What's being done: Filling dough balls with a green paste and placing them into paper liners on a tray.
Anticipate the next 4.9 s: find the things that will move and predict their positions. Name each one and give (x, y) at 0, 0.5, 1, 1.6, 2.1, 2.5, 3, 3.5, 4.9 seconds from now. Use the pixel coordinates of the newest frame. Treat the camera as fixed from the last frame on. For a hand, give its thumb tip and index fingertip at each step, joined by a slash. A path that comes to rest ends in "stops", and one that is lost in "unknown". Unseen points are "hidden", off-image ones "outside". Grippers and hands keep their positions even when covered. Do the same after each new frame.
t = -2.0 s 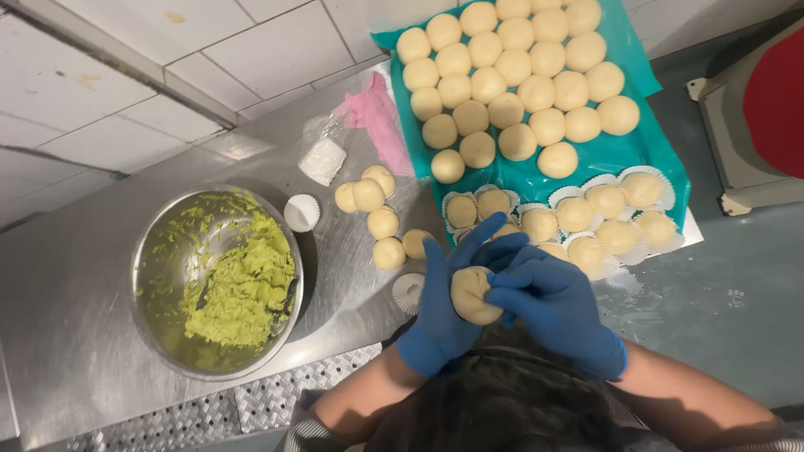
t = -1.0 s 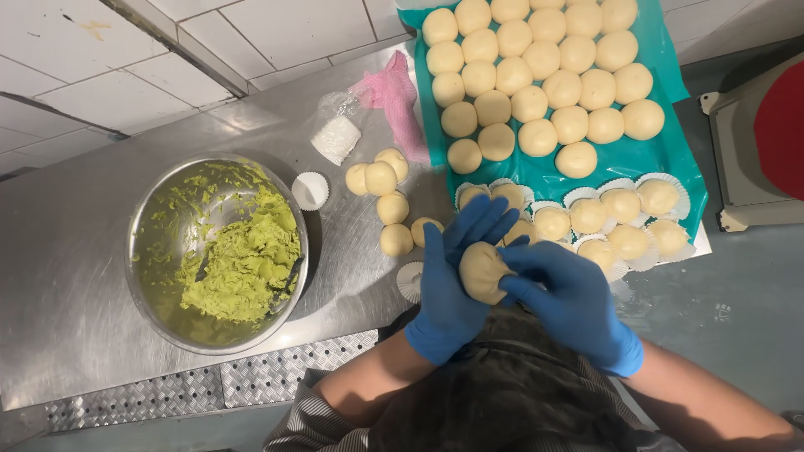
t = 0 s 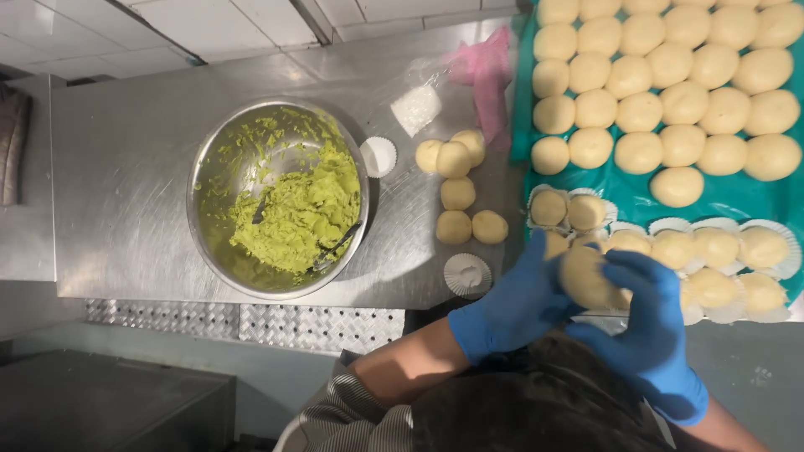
pleated filled dough bun: (589, 277) (650, 286) (582, 301) (540, 302) (483, 229) (521, 284) (529, 235) (509, 234) (621, 202)
small stack of white paper liners: (377, 157) (387, 158) (465, 225) (479, 271) (402, 236) (456, 213) stops
white fluted paper liner: hidden hidden hidden hidden hidden (470, 278) (415, 239) (497, 244) (620, 191)
white fluted paper liner: hidden hidden hidden hidden (450, 227) (482, 243) (498, 232) stops
left hand: (581, 303)/(568, 230) (399, 183)/(399, 173) (463, 247)/(466, 216) (459, 279)/(450, 285) (402, 256)/(407, 238) (471, 314)/(418, 233) (398, 224)/(397, 205) (472, 231)/(505, 216) (618, 177)/(589, 159)
right hand: (568, 326)/(610, 269) (703, 270)/(640, 260) (577, 279)/(553, 255) (524, 272)/(513, 274) (459, 231)/(470, 213) (508, 262)/(495, 261) (514, 206)/(518, 195) (518, 231)/(518, 206) (615, 216)/(619, 181)

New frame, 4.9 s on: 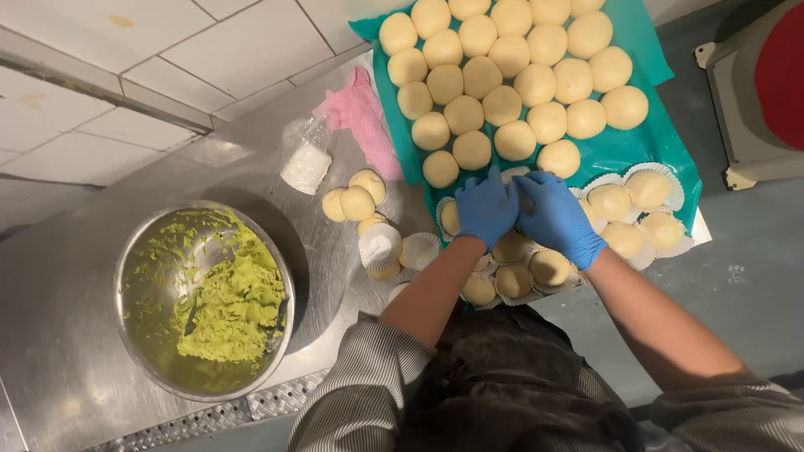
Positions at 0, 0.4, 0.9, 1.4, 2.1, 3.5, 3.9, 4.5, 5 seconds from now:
pleated filled dough bun: (521, 195) (530, 192) (540, 189) (529, 186) (531, 189) (534, 211) stops
pale round piece of dough: (559, 158) (559, 158) (559, 158) (559, 158) (559, 158) (575, 181) (593, 193) (411, 299) (332, 368)
small stack of white paper liners: (379, 246) (379, 246) (379, 246) (379, 246) (379, 246) (385, 249) (314, 252) stops
white fluted paper liner: (518, 185) (526, 185) (537, 185) (529, 180) (525, 188) (532, 208) stops
white fluted paper liner: (420, 251) (420, 251) (420, 251) (420, 251) (420, 251) (420, 251) (420, 251) (420, 251) (381, 261)
left hand: (508, 176)/(482, 162) (570, 165)/(554, 143) (511, 210)/(502, 189) (511, 182)/(522, 179) (507, 220)/(500, 212) (396, 266)/(377, 241) (296, 266)/(316, 254) (379, 331)/(382, 302) (308, 388)/(307, 372)
right hand: (518, 212)/(512, 178) (545, 196)/(548, 180) (530, 190)/(546, 167) (525, 210)/(517, 190) (521, 196)/(524, 175) (570, 188)/(585, 171) (607, 194)/(600, 168) (418, 284)/(421, 300) (383, 246)/(396, 240)

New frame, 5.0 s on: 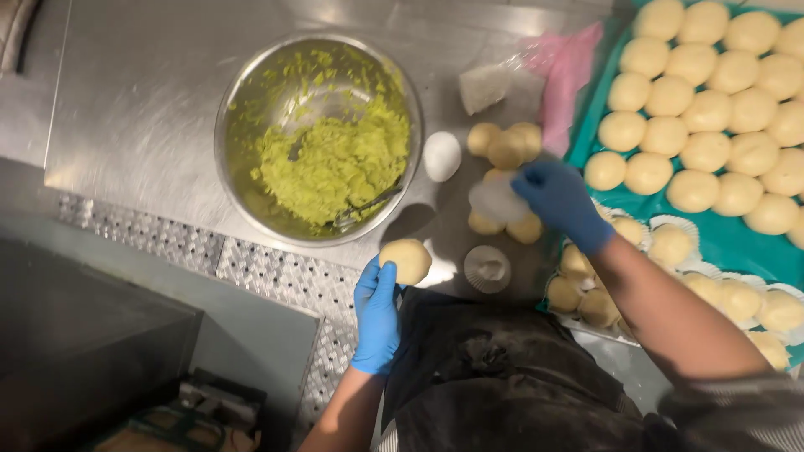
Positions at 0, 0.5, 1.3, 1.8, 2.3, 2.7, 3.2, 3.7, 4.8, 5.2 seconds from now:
pale round piece of dough: (404, 261) (461, 253) (623, 279) (642, 297) (655, 299) (649, 296) (643, 312) (663, 304) (605, 324) (520, 314)
white fluted paper liner: (498, 198) (467, 148) stops
left hand: (389, 262)/(390, 249) (452, 251)/(445, 224) (577, 266)/(589, 249) (603, 277)/(609, 264) (609, 298)/(600, 257) (614, 294)/(601, 253) (594, 282)/(598, 270) (607, 293)/(613, 277) (584, 345)/(583, 243) (502, 324)/(522, 250)
right hand: (516, 185)/(525, 188) (469, 233)/(464, 221) (579, 288)/(593, 246) (610, 276)/(608, 263) (615, 278)/(616, 267) (605, 271)/(607, 272) (602, 287)/(603, 282) (588, 302)/(626, 247) (579, 299)/(579, 302) (522, 296)/(519, 286)

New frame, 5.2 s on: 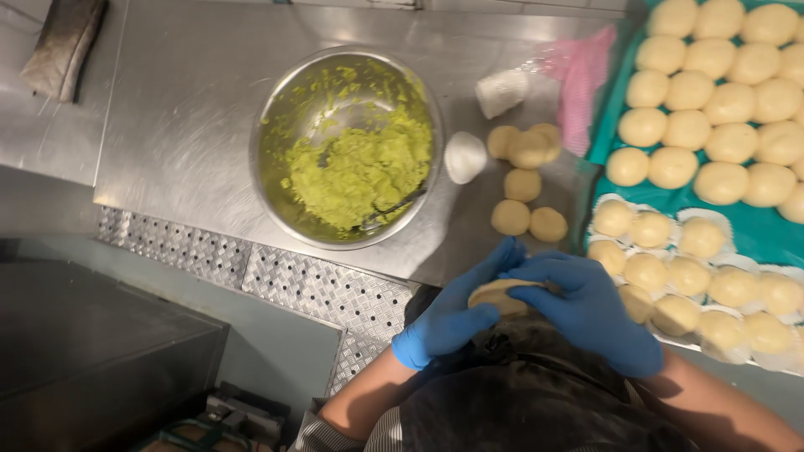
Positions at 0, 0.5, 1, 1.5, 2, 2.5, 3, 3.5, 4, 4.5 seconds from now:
pale round piece of dough: (505, 298) (295, 265) (283, 240) (292, 242) (296, 246) (297, 244) (294, 242) (305, 231) (295, 203) (306, 208)
metal spoon: (392, 208) (403, 200) (378, 197) (385, 201) (404, 200) (395, 214) (384, 216) (339, 227) (327, 245) (351, 189)
left hand: (494, 315)/(510, 246) (252, 266)/(279, 249) (249, 234)/(284, 222) (261, 232)/(295, 225) (266, 233)/(302, 225) (268, 232)/(302, 224) (263, 231)/(300, 222) (284, 225)/(314, 214) (276, 220)/(302, 189) (296, 219)/(312, 195)
right hand: (514, 291)/(510, 281) (423, 198)/(429, 192) (428, 232)/(408, 216) (430, 232)/(409, 218) (438, 214)/(429, 207) (434, 245)/(413, 229) (413, 235)/(392, 223) (361, 267)/(336, 244) (328, 286)/(314, 262) (397, 211)/(376, 221)

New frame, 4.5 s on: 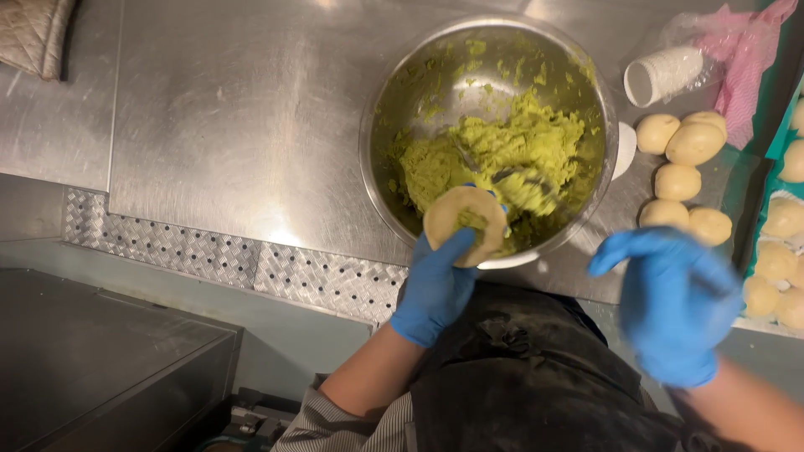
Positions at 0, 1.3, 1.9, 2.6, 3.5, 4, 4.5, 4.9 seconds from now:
pale round piece of dough: (465, 225) (403, 237) (405, 237) (419, 228) (467, 232) (456, 228) (464, 235) (452, 228)
metal spoon: (563, 210) (527, 235) (526, 233) (562, 218) (501, 239) stops
left hand: (463, 240)/(462, 207) (366, 230)/(389, 214) (368, 229)/(392, 217) (411, 227)/(424, 203) (493, 260)/(470, 200) (475, 248)/(462, 199) (486, 264)/(481, 212) (458, 239)/(460, 207)
right hand: (654, 243)/(622, 255) (540, 246)/(534, 249) (545, 236)/(536, 237) (591, 201)/(570, 213) (500, 242)/(493, 236) (503, 238)/(496, 238) (511, 229)/(500, 236) (505, 230)/(498, 245)

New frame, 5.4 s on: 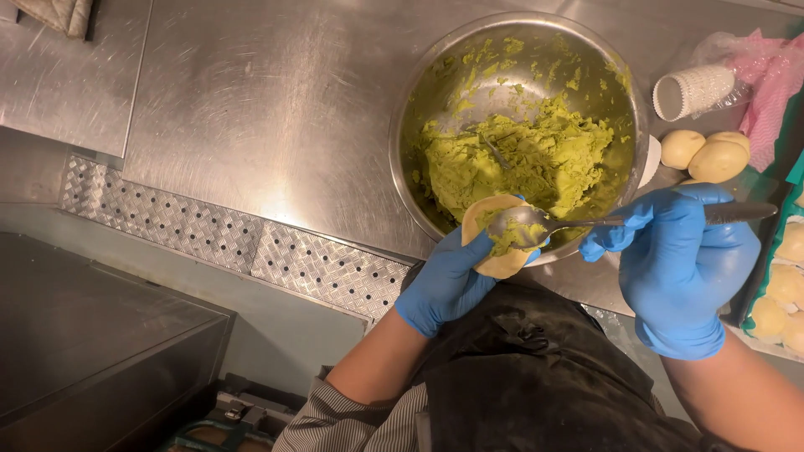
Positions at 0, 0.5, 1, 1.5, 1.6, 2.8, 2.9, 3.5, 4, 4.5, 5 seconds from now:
pale round piece of dough: (499, 235) (505, 239) (480, 224) (498, 226) (515, 235) (548, 285) (551, 284) (638, 292) (721, 306) (737, 308) (748, 293)
metal spoon: (603, 222) (622, 244) (616, 213) (625, 208) stops
left hand: (494, 228)/(516, 205) (515, 262)/(524, 210) (465, 235)/(486, 191) (482, 235)/(504, 201) (495, 245)/(522, 211) (549, 306)/(597, 275) (559, 288)/(586, 259) (655, 298)/(666, 275) (762, 311)/(754, 285) (760, 272)/(772, 279) (778, 313)/(786, 257)
right hand: (678, 195)/(639, 223) (653, 212)/(682, 225) (663, 202)/(634, 206) (537, 250)/(575, 196) (499, 267)/(536, 209) (599, 296)/(581, 283) (606, 297)/(588, 285) (695, 327)/(687, 307) (764, 313)/(761, 296) (777, 297)/(767, 285) (782, 306)/(785, 292)

